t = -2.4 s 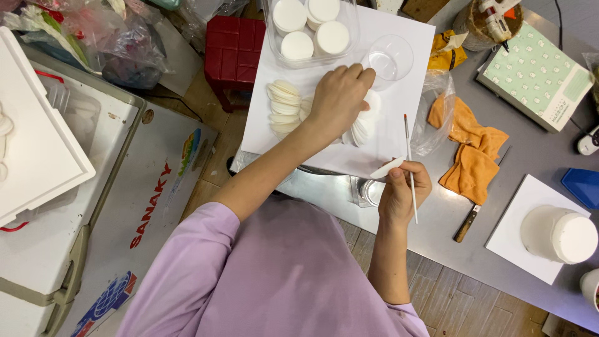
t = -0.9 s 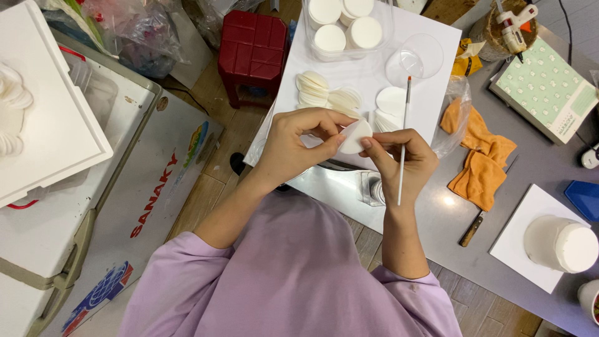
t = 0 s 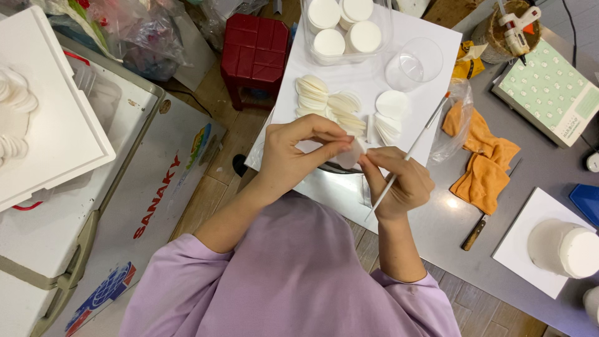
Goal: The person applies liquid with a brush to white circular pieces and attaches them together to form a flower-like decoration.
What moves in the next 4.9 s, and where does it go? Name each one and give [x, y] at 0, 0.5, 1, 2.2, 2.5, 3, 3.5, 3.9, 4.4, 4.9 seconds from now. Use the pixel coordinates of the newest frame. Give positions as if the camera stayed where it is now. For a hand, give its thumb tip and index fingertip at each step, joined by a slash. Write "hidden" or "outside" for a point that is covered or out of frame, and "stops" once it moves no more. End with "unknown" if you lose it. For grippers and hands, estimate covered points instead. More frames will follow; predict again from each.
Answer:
thin white paintbrush: [407, 156] [400, 162] [388, 154] [378, 163] [382, 162] [475, 83] [520, 108] [457, 188] [397, 167] [381, 170]
layered white wafer-paper ball: [348, 154] [346, 163] [349, 165] [341, 169] [340, 168] [462, 64] [441, 56] stops
folded white wafer-paper petal: hidden hidden hidden hidden hidden hidden hidden [322, 132] [319, 135] [336, 166]
left hand: [345, 144]/[344, 132] [348, 165]/[351, 146] [346, 186]/[348, 149] [333, 200]/[338, 150] [336, 192]/[345, 144] [297, 151]/[294, 121] [296, 146]/[294, 129] [318, 145]/[311, 133] [314, 132]/[307, 130] [328, 162]/[322, 152]
right hand: [358, 153]/[374, 154] [343, 189]/[362, 163] [359, 160]/[365, 155] [341, 186]/[366, 175] [343, 185]/[369, 175] [453, 70]/[475, 68] [535, 101]/[518, 79] [469, 166]/[453, 152] [365, 153]/[376, 144] [343, 167]/[344, 155]

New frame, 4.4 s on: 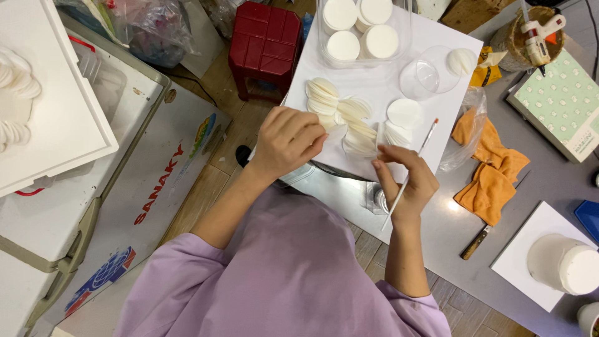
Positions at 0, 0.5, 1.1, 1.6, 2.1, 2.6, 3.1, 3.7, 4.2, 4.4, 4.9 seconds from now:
thin white paintbrush: [409, 175] [392, 177] [388, 186] [437, 192] [430, 197] [453, 204] [437, 189] [384, 192] [302, 225] [273, 242] [306, 269]
folded white wafer-paper petal: [329, 137] [346, 171] [342, 172] [395, 169] [386, 180] [410, 179] [406, 154] [333, 163] [252, 207] [229, 246] [248, 255]
left hand: [324, 133]/[318, 132] [338, 167]/[332, 157] [332, 167]/[329, 159] [335, 158]/[339, 151] [385, 171]/[393, 160] [406, 111]/[398, 102] [392, 147]/[394, 142] [320, 152]/[326, 141] [229, 207]/[237, 186] [195, 251]/[207, 240] [232, 293]/[221, 304]
right hand: [376, 158]/[388, 149] [353, 172]/[354, 159] [356, 169]/[360, 162] [406, 170]/[412, 166] [399, 177]/[411, 181] [424, 180]/[442, 188] [413, 154]/[430, 160] [351, 170]/[361, 164] [273, 210]/[276, 200] [264, 237]/[254, 233] [267, 256]/[281, 242]

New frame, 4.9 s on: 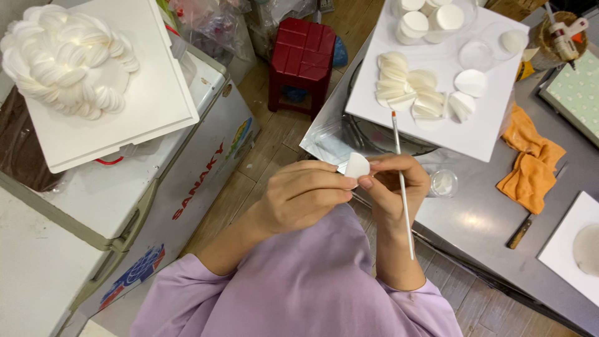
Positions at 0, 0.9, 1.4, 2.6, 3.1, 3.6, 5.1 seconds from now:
thin white paintbrush: [402, 185] [538, 179] [539, 57] [529, 121] [524, 131] [544, 30] [493, 93]
folded white wafer-paper petal: [355, 167] [497, 150] [375, 143] [399, 134] [399, 133] [405, 117] [441, 116]
left hand: [347, 193]/[348, 191] [482, 167]/[481, 145] [361, 151]/[365, 140] [378, 135]/[388, 133] [382, 135]/[386, 132] [396, 138]/[392, 89] [433, 133]/[453, 91]
right hand: [363, 177]/[377, 164] [476, 162]/[498, 160] [559, 46]/[542, 54] [503, 131]/[471, 129] [469, 125]/[463, 118] [523, 43]/[531, 39] [506, 116]/[474, 111]

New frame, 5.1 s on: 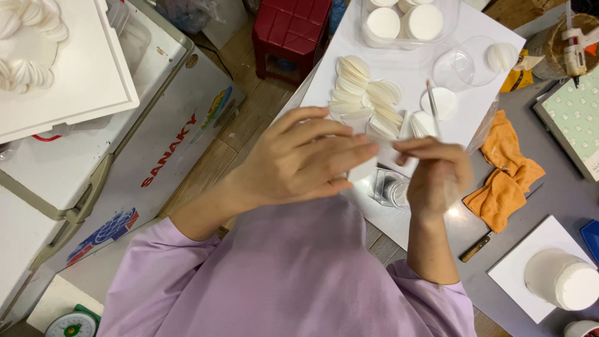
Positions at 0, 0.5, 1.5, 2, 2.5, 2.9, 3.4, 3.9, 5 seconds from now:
thin white paintbrush: [438, 140] [459, 168] [468, 164] [463, 165] [447, 164] [399, 180] [368, 197] [355, 225] [470, 184]
folded white wafer-paper petal: [362, 168] [425, 168] [449, 144] [439, 148] [405, 150] [342, 173] [302, 198] [287, 242] [427, 169]
left hand: [357, 182]/[373, 147] [365, 158]/[363, 134] [416, 114]/[409, 105] [431, 99]/[432, 89] [380, 131]/[372, 132] [324, 177]/[320, 175] [298, 215]/[291, 209] [291, 226]/[289, 202] [338, 163]/[334, 153]
right hand: [442, 173]/[416, 155] [433, 168]/[440, 170] [453, 148]/[459, 150] [444, 152]/[451, 153] [413, 150]/[425, 150] [357, 167]/[370, 163] [327, 184]/[342, 182] [308, 224]/[327, 223] [445, 163]/[451, 166]

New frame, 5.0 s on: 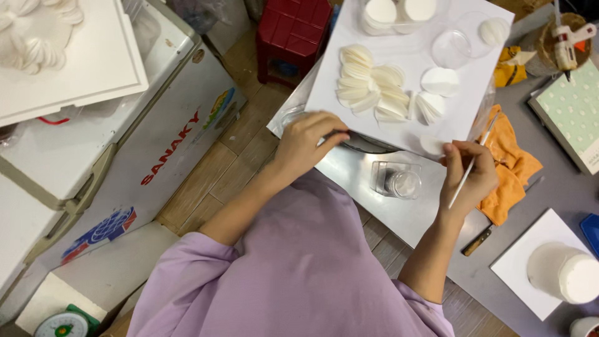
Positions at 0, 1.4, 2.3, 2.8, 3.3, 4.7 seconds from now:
thin white paintbrush: [474, 161] [476, 91] [409, 151] [393, 162] [388, 165] [379, 161]
folded white wafer-paper petal: hidden [339, 140] [367, 157] [354, 160] [350, 170] [347, 173]
left hand: [348, 138]/[344, 128] [329, 137]/[326, 133] [345, 151]/[354, 138] [340, 151]/[348, 134] [346, 162]/[351, 133] [345, 195]/[331, 173]
right hand: [449, 142]/[455, 145] [433, 88]/[467, 83] [375, 156]/[378, 142] [364, 171]/[367, 156] [366, 175]/[364, 162] [353, 174]/[358, 154]

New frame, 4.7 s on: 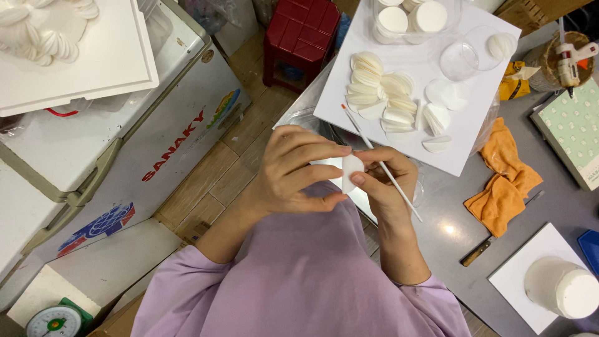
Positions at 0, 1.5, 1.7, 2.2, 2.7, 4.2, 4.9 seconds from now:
thin white paintbrush: [382, 163] [518, 96] [453, 187] [452, 204] [462, 146] [404, 209] [405, 199]
folded white wafer-paper petal: [437, 144] [437, 144] [437, 144] [437, 144] [437, 144] [366, 196] hidden
folded white wafer-paper petal: [351, 173] [309, 150] [333, 166] [337, 174] [331, 143] [364, 185] [363, 184]
left hand: [349, 194]/[336, 172] [289, 155]/[309, 143] [312, 166]/[333, 155] [315, 172]/[333, 163] [313, 145]/[327, 138] [344, 193]/[356, 174] [343, 191]/[354, 181]
right hand: [356, 174]/[361, 155] [521, 83]/[498, 92] [433, 196]/[409, 179] [400, 197]/[393, 175] [431, 156]/[447, 136] [377, 198]/[378, 202] [372, 185]/[376, 197]

